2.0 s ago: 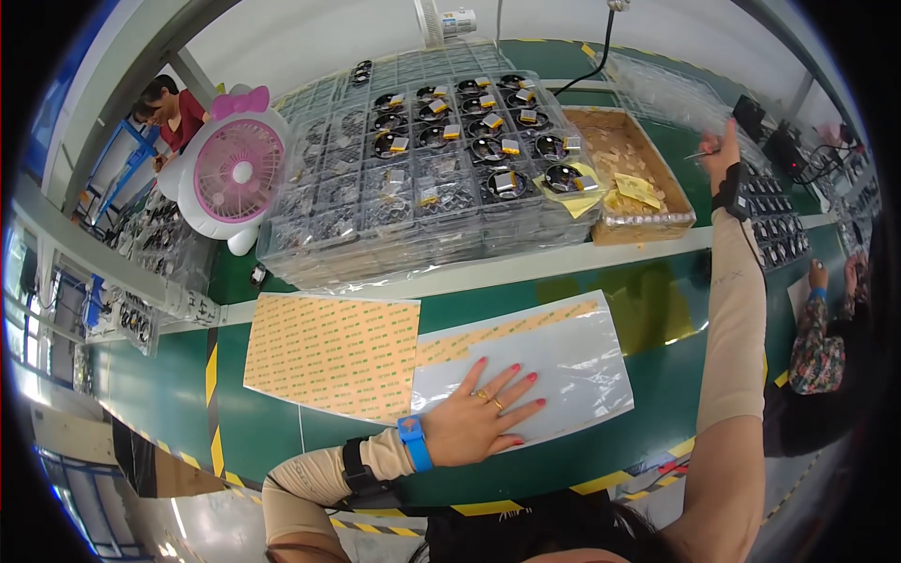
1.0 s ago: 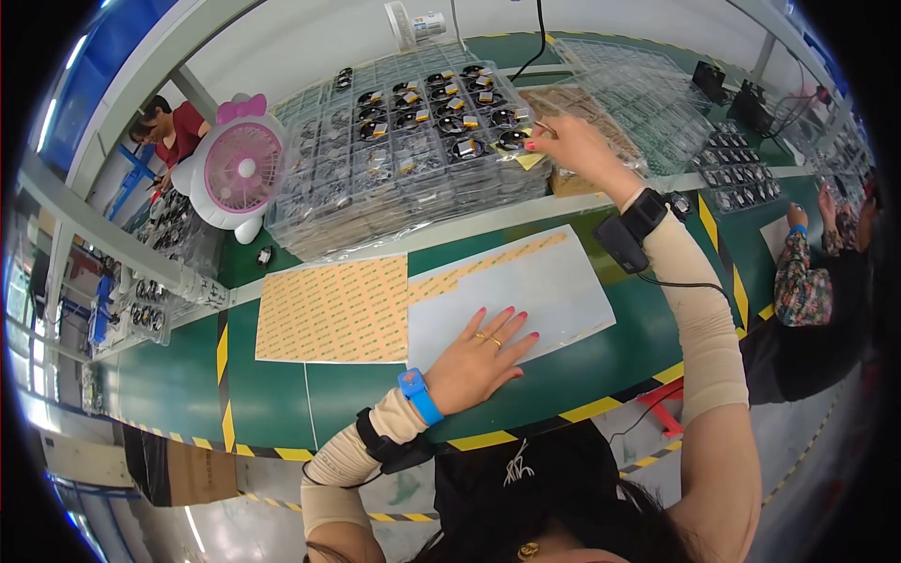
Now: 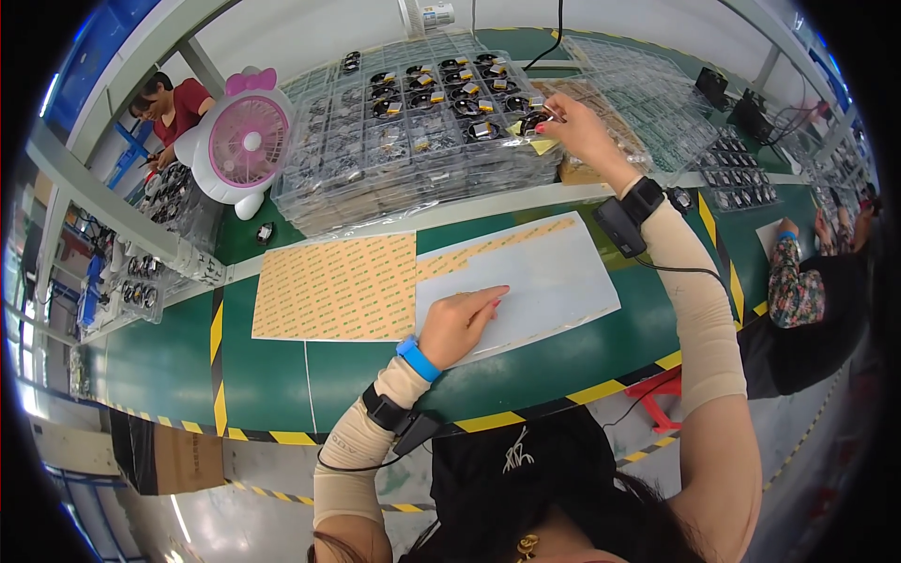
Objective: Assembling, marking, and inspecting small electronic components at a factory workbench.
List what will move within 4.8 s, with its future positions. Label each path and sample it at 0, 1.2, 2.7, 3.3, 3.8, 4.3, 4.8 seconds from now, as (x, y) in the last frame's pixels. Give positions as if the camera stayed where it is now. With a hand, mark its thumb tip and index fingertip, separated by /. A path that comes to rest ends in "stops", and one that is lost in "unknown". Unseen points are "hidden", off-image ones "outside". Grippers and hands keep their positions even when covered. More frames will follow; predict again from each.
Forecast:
round black watch module with battery: (384, 108) (384, 108) (384, 108) (384, 108) (384, 108) (398, 116) (478, 216)
metal tweezers: hidden hidden (555, 208) (555, 201) (555, 201) (535, 214) (535, 224)
clear tray of watch modules: (428, 113) (444, 112) (427, 110) (441, 111) (444, 122) (447, 124) (425, 150)
left hand: (489, 304)/(504, 289) (417, 144)/(413, 124) (431, 163)/(420, 160) (467, 177)/(458, 168) (439, 166)/(442, 153) (399, 121)/(374, 123) (461, 209)/(474, 203)
right hand: (541, 128)/(549, 112) (539, 112)/(540, 110) (548, 159)/(522, 173) (549, 155)/(523, 169) (545, 159)/(531, 171) (513, 165)/(503, 179) (524, 234)/(521, 231)

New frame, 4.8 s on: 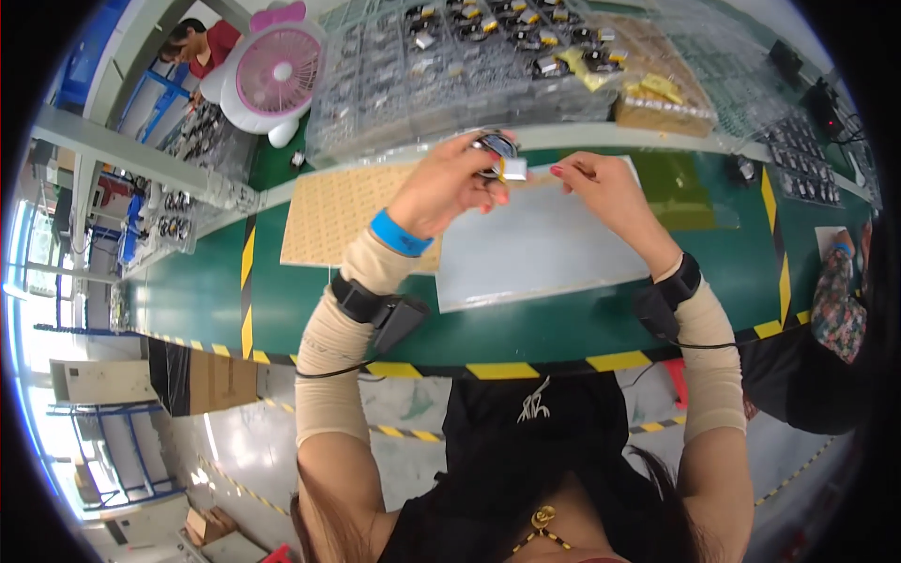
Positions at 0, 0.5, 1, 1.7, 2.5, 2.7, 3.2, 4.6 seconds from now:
round black watch module with battery: (497, 155) (478, 203) (458, 192) (462, 191) (473, 202) (472, 201) (476, 206) (488, 210)
metal tweezers: (572, 167) (571, 178) (570, 189) (565, 180) (550, 197) (546, 213) (549, 226) (632, 102)
left hand: (485, 144)/(503, 139) (474, 177)/(505, 170) (434, 169)/(472, 160) (442, 173)/(474, 164) (469, 181)/(498, 174) (484, 196)/(501, 181) (479, 199)/(499, 185) (479, 192)/(508, 187)
right hand: (559, 176)/(557, 173) (569, 178)/(559, 165) (580, 170)/(563, 181) (556, 174)/(550, 171) (539, 192)/(528, 185) (534, 212)/(524, 200) (531, 226)/(523, 215) (612, 113)/(612, 93)

